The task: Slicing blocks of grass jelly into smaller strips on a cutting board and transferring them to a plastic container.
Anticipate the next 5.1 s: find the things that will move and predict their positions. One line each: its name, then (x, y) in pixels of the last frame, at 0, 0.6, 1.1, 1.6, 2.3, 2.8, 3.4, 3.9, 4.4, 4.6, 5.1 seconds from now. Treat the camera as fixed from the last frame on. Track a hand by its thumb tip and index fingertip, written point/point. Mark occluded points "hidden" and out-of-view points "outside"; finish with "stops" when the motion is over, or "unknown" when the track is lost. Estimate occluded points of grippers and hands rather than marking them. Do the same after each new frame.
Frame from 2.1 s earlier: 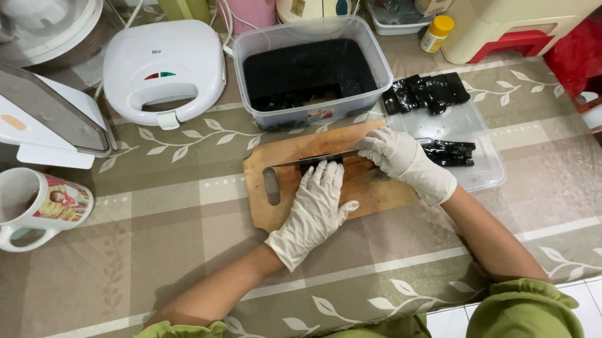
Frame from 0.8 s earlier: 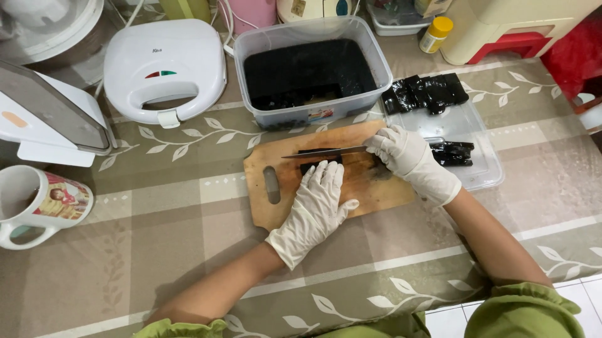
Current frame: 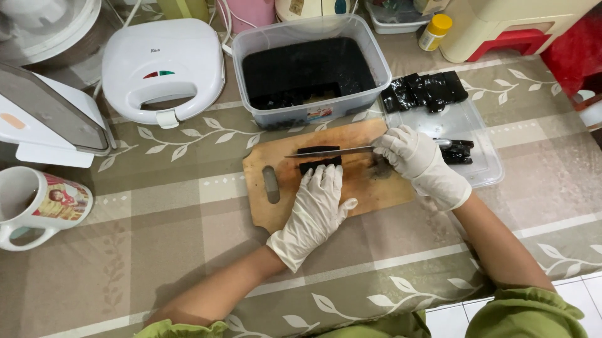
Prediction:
steel kitchen knife: (364, 148) (357, 156) (354, 157) (349, 158) (364, 152) (352, 175) (340, 183) stops
black grass jelly strip: (318, 149) (318, 149) (318, 149) (318, 149) (318, 149) (321, 150) (320, 150) (323, 153) (322, 152) (320, 152) (294, 138)
left hand: (357, 203)/(338, 167) (355, 199)/(337, 167) (356, 201)/(337, 168) (355, 200)/(337, 167) (355, 200)/(337, 167) (317, 154)/(314, 135) (315, 160)/(310, 147) (317, 161)/(312, 151) (313, 157)/(313, 143) (312, 157)/(313, 142) (297, 146)/(299, 129)
right hand: (379, 148)/(383, 150) (375, 160)/(381, 158) (372, 164)/(371, 160) (365, 165)/(361, 160) (377, 159)/(381, 159) (367, 185)/(361, 175) (355, 189)/(346, 182) (351, 195)/(348, 186) (343, 159)/(342, 149) (340, 161)/(337, 149) (334, 164)/(327, 153)

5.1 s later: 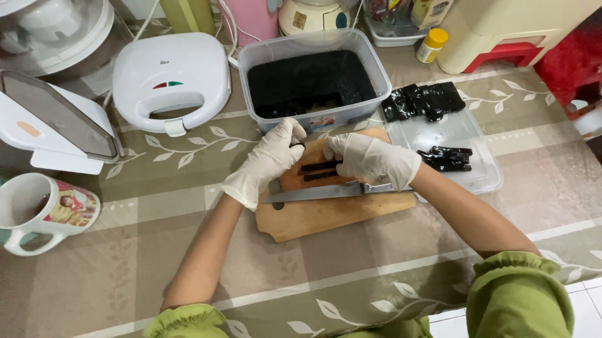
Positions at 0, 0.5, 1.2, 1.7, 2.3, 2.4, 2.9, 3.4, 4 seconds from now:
black grass jelly strip: (297, 145) (292, 141) (294, 138) (304, 151) (394, 154) (421, 159) (429, 164) (437, 150) (441, 152)
black grass jelly strip: (321, 166) (321, 166) (322, 164) (441, 136) (461, 146) (459, 146) (458, 148) hidden hidden
left hand: (300, 152)/(302, 136) (293, 147)/(295, 134) (292, 147)/(293, 133) (302, 153)/(303, 140) (402, 155)/(408, 143) (426, 167)/(433, 155) (427, 171)/(433, 162) (434, 149)/(449, 143) (435, 155)/(436, 147)
right hand: (336, 170)/(329, 159) (335, 167)/(322, 157) (340, 158)/(333, 150) (440, 144)/(437, 130) (465, 149)/(464, 137) (467, 152)/(465, 140) (465, 157)/(457, 149) (467, 155)/(457, 151) (467, 157)/(463, 149)

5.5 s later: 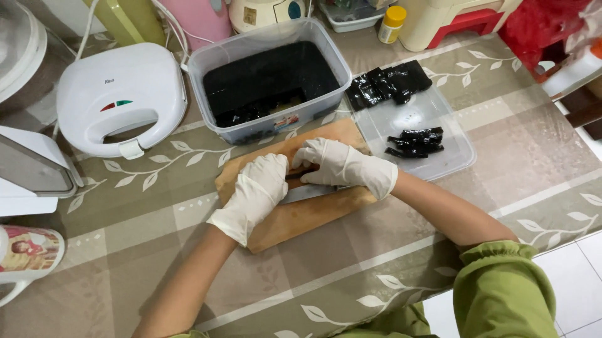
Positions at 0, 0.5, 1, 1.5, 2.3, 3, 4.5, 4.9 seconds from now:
black grass jelly piece: (295, 174) (336, 146) (421, 138) (425, 132) hidden hidden hidden hidden
black grass jelly piece: (396, 87) (396, 87) (396, 87) (396, 87) (401, 86) (396, 85) (311, 162) (296, 165)
left hand: (281, 180)/(278, 174) (331, 152)/(326, 130) (402, 148)/(408, 134) (402, 153)/(408, 140) (397, 83)/(392, 70) (396, 88)/(395, 76) (297, 169)/(298, 157) (286, 168)/(286, 157)
right hand: (302, 183)/(297, 167) (326, 158)/(316, 141) (428, 143)/(423, 138) (434, 137)/(433, 131) (399, 103)/(410, 91) (395, 100)/(400, 87) (321, 168)/(315, 158) (317, 160)/(316, 151)

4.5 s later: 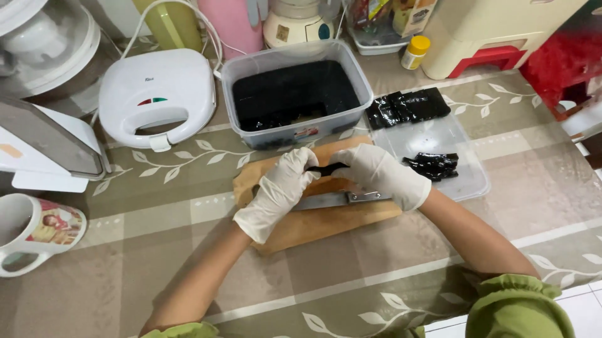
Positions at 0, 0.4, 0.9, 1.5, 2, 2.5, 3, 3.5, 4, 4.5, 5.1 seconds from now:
steel kitchen knife: (329, 200) (329, 200) (329, 200) (329, 200) (329, 200) (327, 199) (334, 191) (340, 150) (341, 159) stops
black grass jelly piece: (326, 169) (311, 172) stops
left hand: (312, 175)/(314, 164) (301, 174)/(302, 163) (307, 189)/(296, 177) (300, 190)/(295, 169) (294, 189)/(289, 166) (278, 162)/(272, 135) (298, 163)/(294, 157) (343, 213)/(334, 177) stops
right hand: (335, 178)/(329, 167) (330, 171)/(330, 162) (342, 171)/(339, 172) (330, 181)/(325, 163) (344, 174)/(341, 158) (350, 212)/(344, 191) (348, 195)/(341, 184) (354, 158)/(350, 143) (351, 155)/(352, 156) (349, 158)/(349, 158) (351, 160)/(351, 160)

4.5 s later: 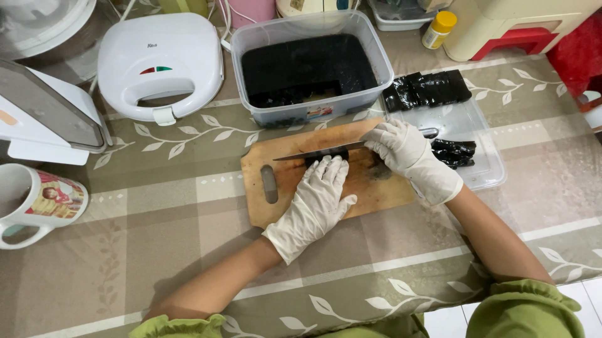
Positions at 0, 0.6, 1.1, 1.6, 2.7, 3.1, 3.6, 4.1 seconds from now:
steel kitchen knife: (356, 145) (355, 146) (353, 147) (348, 147) (367, 143) (376, 139) stops
right hand: (366, 142)/(366, 142) (367, 144)/(367, 144) (366, 146)/(363, 145) (363, 148)/(359, 147) (379, 144)/(381, 142) (387, 141)/(390, 139) stops

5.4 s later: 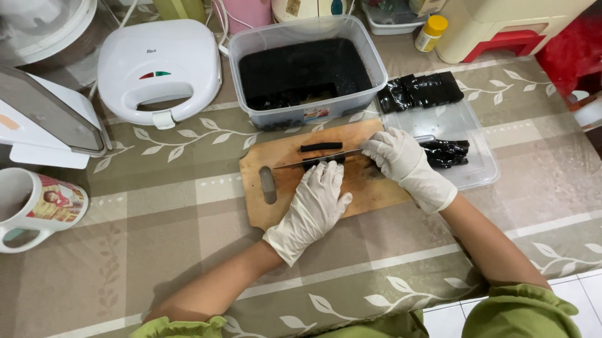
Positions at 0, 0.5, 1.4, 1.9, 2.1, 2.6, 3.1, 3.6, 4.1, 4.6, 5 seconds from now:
steel kitchen knife: (352, 152) (367, 150) (351, 171) (342, 180) stops
black grass jelly strip: (321, 146) (321, 146) (324, 146) (326, 146) (325, 146) (327, 147) (321, 146) (299, 132) (295, 128) (347, 146) (429, 148)
black grass jelly strip: hidden (326, 153) (326, 153) (326, 153) (326, 153) (326, 153) (325, 152) (320, 152) (347, 142) (443, 150) (455, 146)
left hand: (351, 196)/(340, 166) (351, 196)/(341, 166) (318, 154)/(317, 135) (321, 155)/(317, 143) (321, 155)/(316, 144) (319, 155)/(317, 146) (318, 147)/(316, 138) (303, 132)/(302, 122) (302, 132)/(302, 122) (354, 148)/(353, 139) (436, 156)/(438, 146)
right hand: (365, 152)/(369, 153) (380, 150)/(384, 152) (364, 175)/(358, 170) (362, 184)/(353, 178) (359, 188)/(353, 180) (352, 158)/(350, 146) (340, 158)/(338, 143) (336, 158)/(333, 144) (364, 142)/(360, 133) (457, 157)/(455, 148) (473, 160)/(472, 150)

